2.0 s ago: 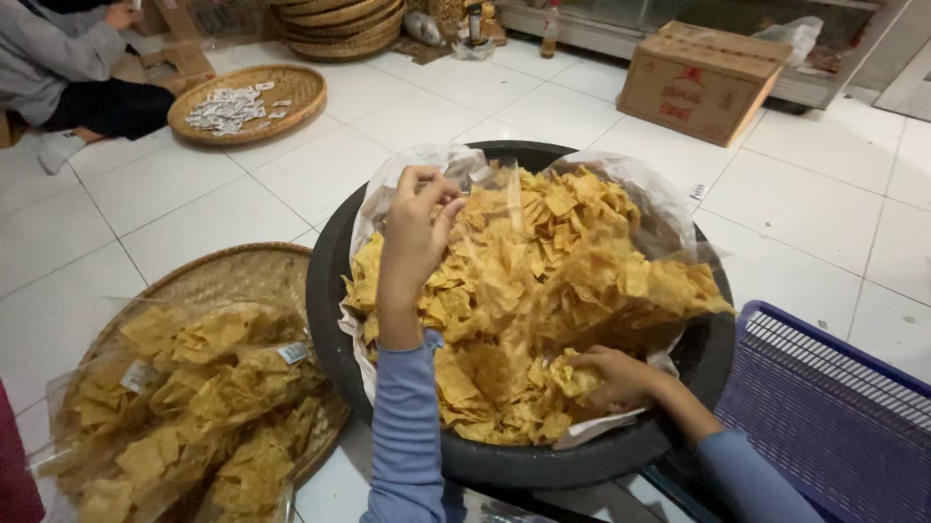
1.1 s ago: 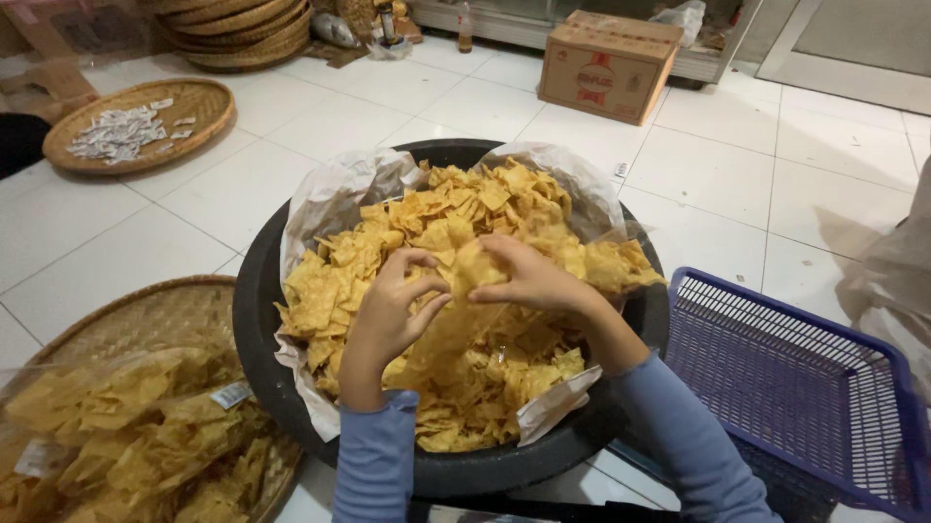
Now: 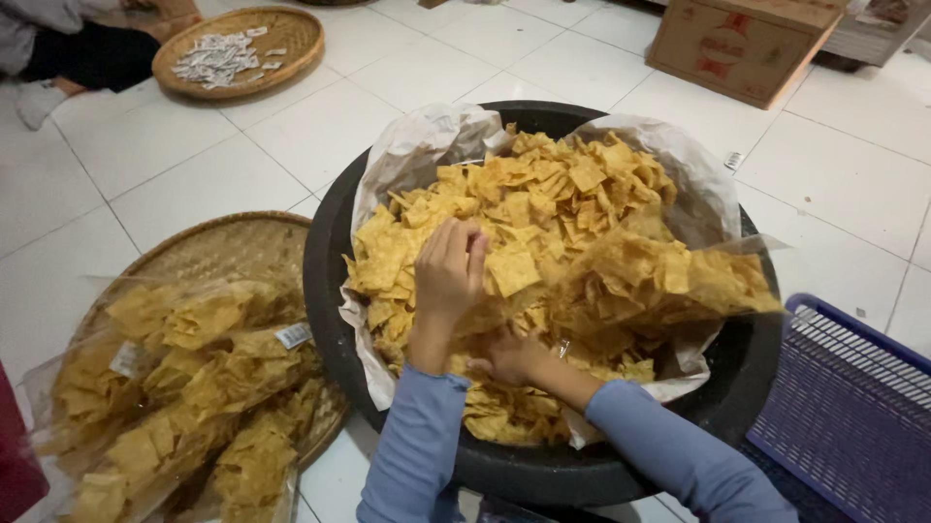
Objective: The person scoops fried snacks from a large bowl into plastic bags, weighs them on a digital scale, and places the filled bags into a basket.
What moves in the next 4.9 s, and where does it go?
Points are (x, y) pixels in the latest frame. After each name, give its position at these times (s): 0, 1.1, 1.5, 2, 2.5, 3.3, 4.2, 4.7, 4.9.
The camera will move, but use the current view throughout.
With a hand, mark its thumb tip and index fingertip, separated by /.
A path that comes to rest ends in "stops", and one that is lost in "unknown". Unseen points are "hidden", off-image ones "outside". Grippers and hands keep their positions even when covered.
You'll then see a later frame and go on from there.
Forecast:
clear plastic bag of fried chips: (502, 298) (496, 288) (496, 288) (495, 290) (503, 305) (547, 312) (535, 313) (520, 311) (534, 311)
handful of yellow fried chips: hidden hidden hidden (484, 387) (554, 385) (571, 244) (553, 234) (529, 279) hidden
left hand: (482, 235)/(473, 235) (477, 230)/(468, 237) (475, 230)/(467, 235) (468, 229)/(462, 235) (472, 236)/(472, 236) (542, 271)/(530, 271) (517, 274)/(507, 274) (509, 272)/(501, 272) (505, 269)/(498, 270)
right hand: (465, 368)/(461, 341) (455, 406)/(451, 368) (474, 411)/(450, 367) (484, 413)/(461, 379) (570, 396)/(549, 362) (597, 251)/(607, 226) (575, 254)/(585, 237) (565, 302)/(550, 287) (592, 261)/(581, 254)

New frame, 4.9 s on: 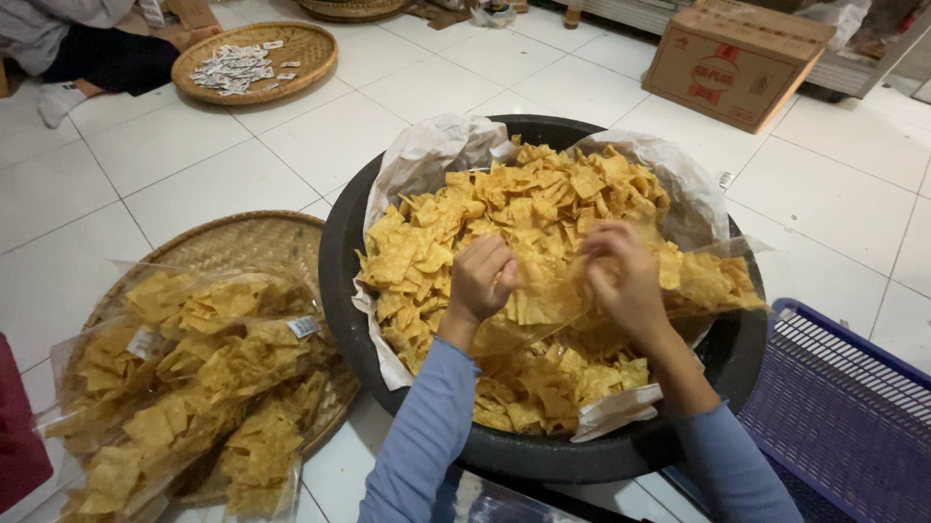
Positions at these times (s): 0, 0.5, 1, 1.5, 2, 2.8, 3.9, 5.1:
clear plastic bag of fried chips: (538, 302) (507, 292) (503, 285) (508, 287) (508, 293) (504, 303) (517, 292) (525, 305)
handful of yellow fried chips: hidden hidden hidden (514, 394) (548, 356) (512, 257) hidden hidden
left hand: (512, 262)/(505, 263) (472, 235)/(468, 245) (467, 230)/(465, 237) (475, 233)/(472, 241) (484, 237)/(483, 236) (491, 254)/(484, 255) (501, 250)/(499, 240) (519, 266)/(516, 257)
right hand: (592, 257)/(582, 251) (531, 348)/(535, 329) (528, 416)/(507, 382) (525, 426)/(500, 394) (567, 381)/(537, 352) (533, 274)/(526, 258) (548, 395)/(544, 386) (556, 347)/(560, 342)

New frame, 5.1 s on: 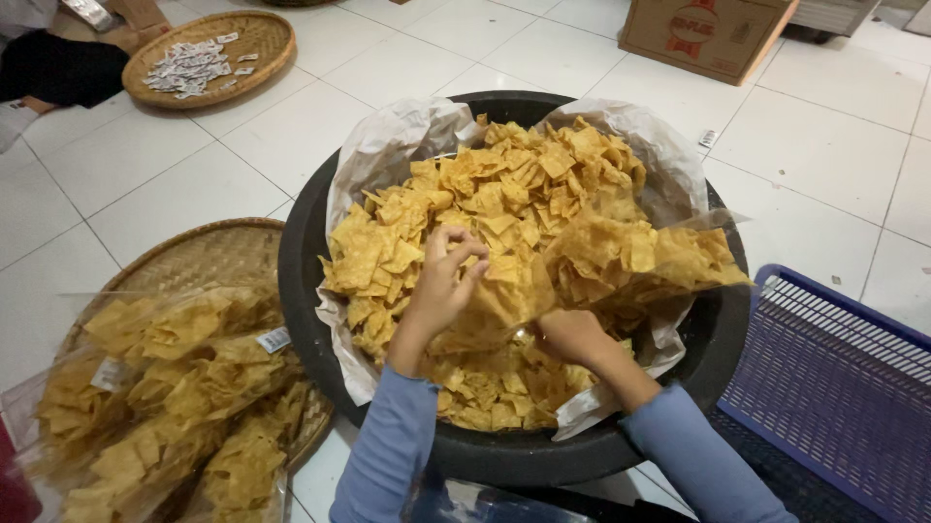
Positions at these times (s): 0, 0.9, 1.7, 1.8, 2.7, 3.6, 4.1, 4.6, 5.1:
clear plastic bag of fried chips: (495, 305) (487, 305) (488, 307) (489, 306) (492, 308) (479, 316) (481, 320) (491, 304) (480, 294)
left hand: (485, 264)/(481, 255) (484, 265)/(472, 262) (477, 259)/(469, 257) (475, 261)/(468, 259) (473, 258)/(466, 257) (480, 269)/(472, 267) (481, 271)/(472, 271) (483, 276)/(481, 265) (451, 245)/(450, 243)
right hand: (538, 340)/(543, 335) (540, 346)/(538, 334) (530, 432)/(516, 405) (531, 435)/(506, 403) (568, 325)/(549, 307) (508, 294)/(489, 259) (501, 287)/(506, 284) (539, 274)/(545, 272) (576, 261)/(578, 262)

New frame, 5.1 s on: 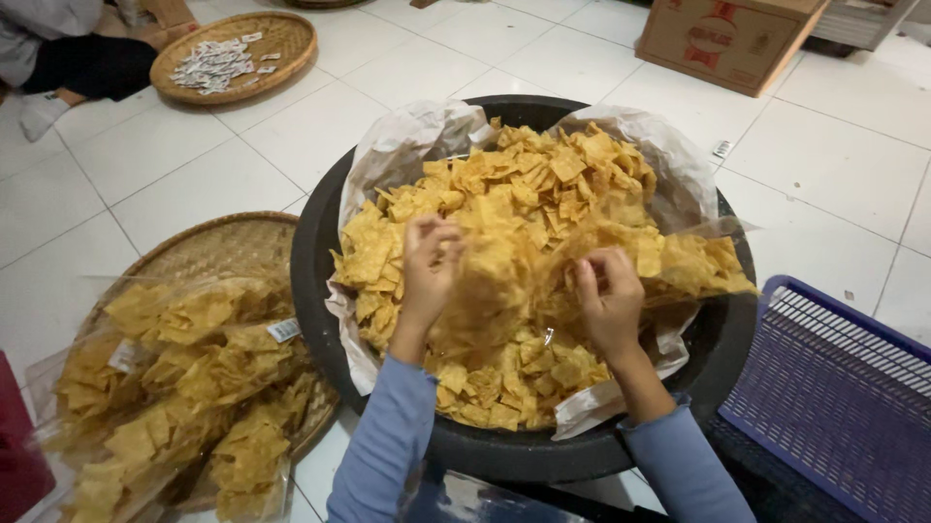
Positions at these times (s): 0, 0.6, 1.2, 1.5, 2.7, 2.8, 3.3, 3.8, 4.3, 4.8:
clear plastic bag of fried chips: (487, 291) (493, 306) (464, 289) (441, 289) (459, 296) (454, 294) (451, 310) (472, 294) (457, 287) (476, 317)
left hand: (461, 241)/(460, 239) (475, 271)/(479, 265) (447, 246)/(442, 246) (394, 237)/(389, 236) (430, 258)/(425, 256) (425, 260)/(421, 257) (441, 262)/(423, 263) (447, 252)/(430, 249) (422, 232)/(404, 246) (469, 251)/(463, 258)
right hand: (584, 262)/(587, 263) (575, 272)/(580, 266) (561, 279)/(563, 271) (510, 325)/(508, 315) (483, 236)/(479, 246) (449, 236)/(468, 253) (458, 279)/(446, 272) (537, 275)/(529, 265) (594, 376)/(593, 359) (588, 378)/(591, 365)

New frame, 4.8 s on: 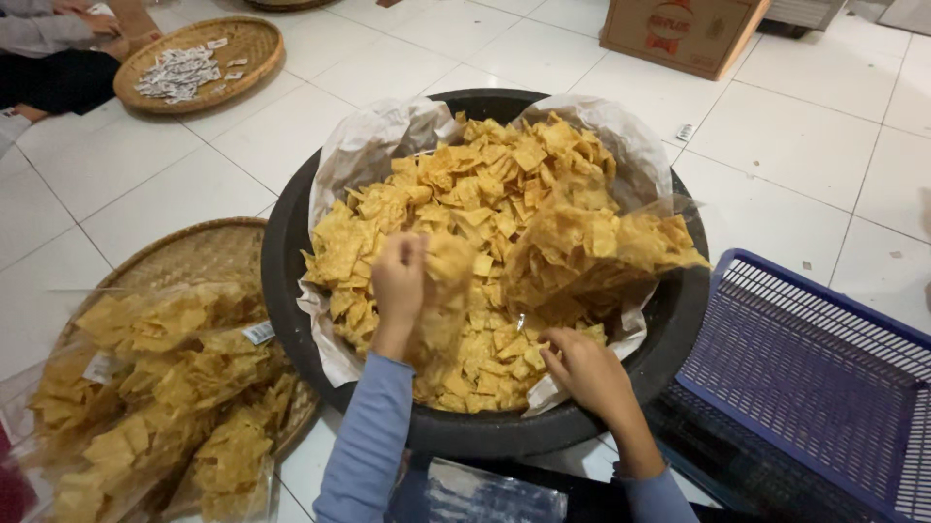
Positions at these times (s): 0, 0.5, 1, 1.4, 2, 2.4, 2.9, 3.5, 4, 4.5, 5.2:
clear plastic bag of fried chips: (439, 302) (443, 283) (581, 188) (576, 190) (580, 176) stops
empty clear plastic bag: hidden hidden hidden hidden (494, 489) (466, 483) (461, 482) (459, 478) (461, 476) (460, 478) (451, 486)
left hand: (421, 235)/(417, 243) (430, 209)/(430, 218) (614, 136)/(612, 136) (656, 193)/(651, 176) (425, 462)/(426, 454) (399, 456)/(375, 437) (385, 460)/(353, 444) (376, 471)/(354, 435) (380, 490)/(358, 439) (376, 466)/(353, 453) (432, 494)/(428, 477)
right hand: (543, 351)/(546, 339) (541, 348)/(544, 337) (543, 345)/(544, 338) (544, 344)/(547, 337) (538, 346)/(538, 334) (545, 359)/(530, 320) (537, 362)/(531, 328) (535, 358)/(532, 329) (534, 357)/(532, 328) (535, 357)/(533, 329) (464, 497)/(466, 503)

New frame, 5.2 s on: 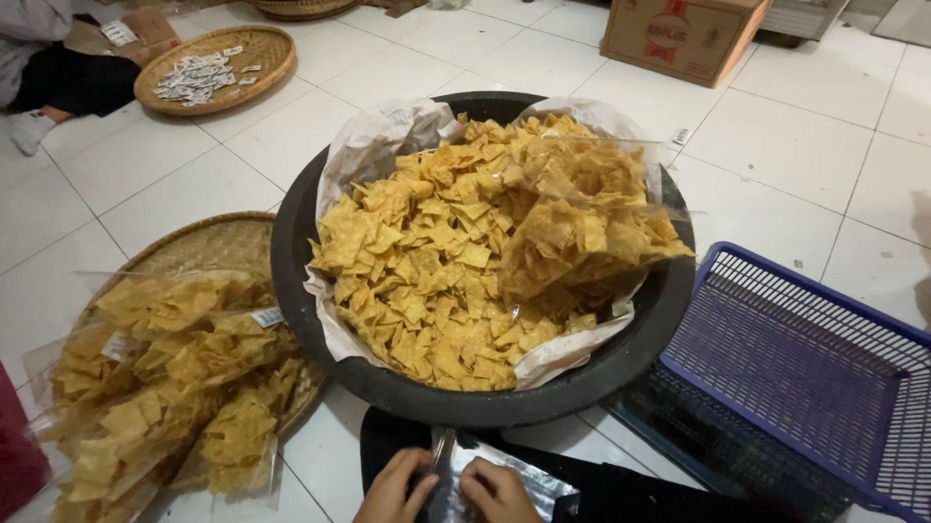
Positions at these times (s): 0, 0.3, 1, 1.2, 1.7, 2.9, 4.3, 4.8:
empty clear plastic bag: (451, 472) (462, 466) (462, 466) (464, 466) (441, 464) (438, 460) (382, 399) (528, 408)
left hand: (432, 478)/(430, 463) (455, 490)/(443, 475) (459, 492)/(442, 481) (457, 495)/(442, 479) (427, 484)/(421, 461) (470, 491)/(467, 479) (385, 428)/(386, 420) (571, 486)/(565, 449)
right hand: (463, 482)/(465, 489) (468, 470)/(455, 466) (463, 477)/(459, 484) (465, 479)/(459, 485) (465, 481)/(469, 494) (466, 477)/(472, 490) (474, 489)/(462, 479) (527, 473)/(521, 440)

